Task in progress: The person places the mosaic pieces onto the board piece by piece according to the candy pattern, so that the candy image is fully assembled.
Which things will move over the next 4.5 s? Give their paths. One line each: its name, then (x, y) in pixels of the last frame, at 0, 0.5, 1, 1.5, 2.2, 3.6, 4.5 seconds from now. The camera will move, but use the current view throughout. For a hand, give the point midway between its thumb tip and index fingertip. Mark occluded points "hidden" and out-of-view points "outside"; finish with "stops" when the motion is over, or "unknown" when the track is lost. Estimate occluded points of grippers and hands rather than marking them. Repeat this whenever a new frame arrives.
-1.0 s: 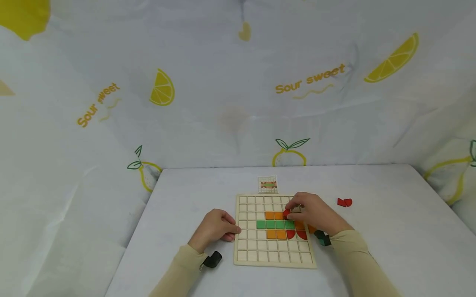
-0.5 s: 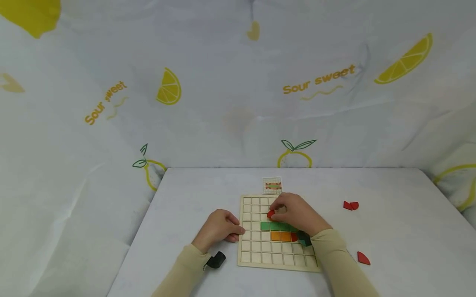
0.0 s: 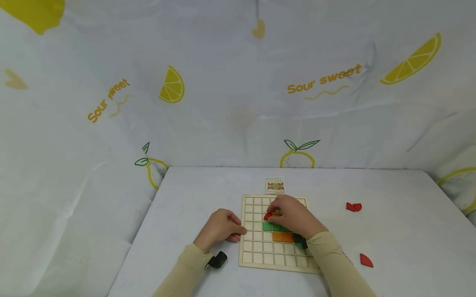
red quarter-circle mosaic piece: (358, 207) (358, 207) (358, 207) (358, 207) (358, 207) (362, 210) (360, 217)
right hand: (274, 219) (274, 220) (274, 219) (275, 218) (330, 225) (372, 215) (369, 222)

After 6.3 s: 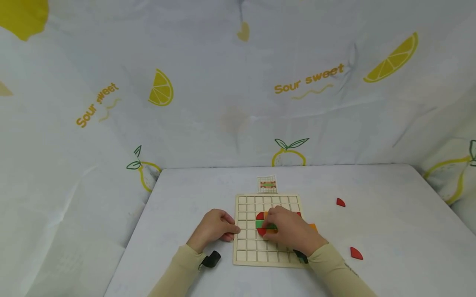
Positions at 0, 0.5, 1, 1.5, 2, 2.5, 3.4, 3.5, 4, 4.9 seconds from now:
red quarter-circle mosaic piece: (340, 202) (340, 202) (340, 202) (340, 202) (340, 202) (344, 203) (350, 204) (352, 205) (354, 208) (350, 208)
right hand: (269, 236) (269, 238) (269, 238) (271, 235) (276, 227) (317, 206) (356, 208) (359, 208) (362, 212) (358, 213)

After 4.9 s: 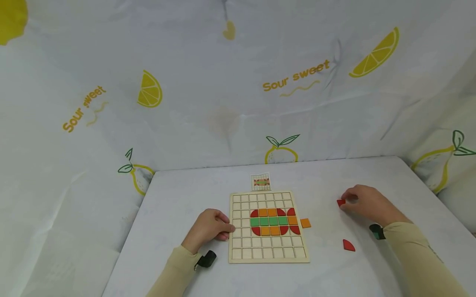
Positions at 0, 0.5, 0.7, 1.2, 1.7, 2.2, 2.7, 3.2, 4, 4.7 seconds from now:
red quarter-circle mosaic piece: (341, 202) (341, 202) (341, 202) (344, 200) (343, 200) (325, 197) (267, 198) (245, 208) (243, 213) (243, 214)
right hand: (349, 206) (346, 207) (346, 206) (350, 204) (350, 204) (330, 202) (273, 203) (251, 212) (250, 216) (289, 210)

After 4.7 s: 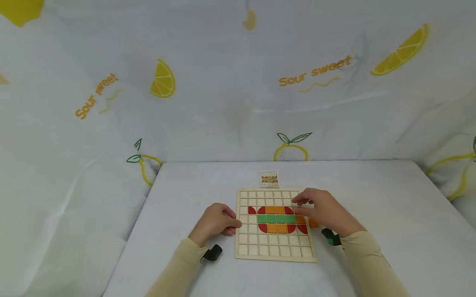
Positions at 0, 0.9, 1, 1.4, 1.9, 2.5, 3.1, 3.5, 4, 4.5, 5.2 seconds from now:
orange square mosaic piece: (313, 224) (314, 224) (314, 224) (314, 222) (307, 212) (265, 208) (252, 216) stops
right hand: (299, 209) (322, 226) (322, 226) (324, 225) (316, 215) (273, 211) (260, 219) (260, 221) (259, 222) (300, 222) (358, 244)

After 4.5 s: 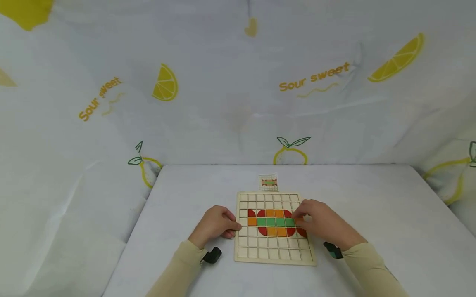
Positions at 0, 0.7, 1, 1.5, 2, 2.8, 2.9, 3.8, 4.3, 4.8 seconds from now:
red quarter-circle mosaic piece: (356, 252) (356, 252) (356, 252) (346, 252) (337, 248) (317, 235) (310, 232) (256, 227) (251, 230) hidden
right hand: (300, 224) (358, 247) (364, 252) (352, 254) (343, 251) (323, 238) (315, 234) (262, 230) (257, 233) unknown

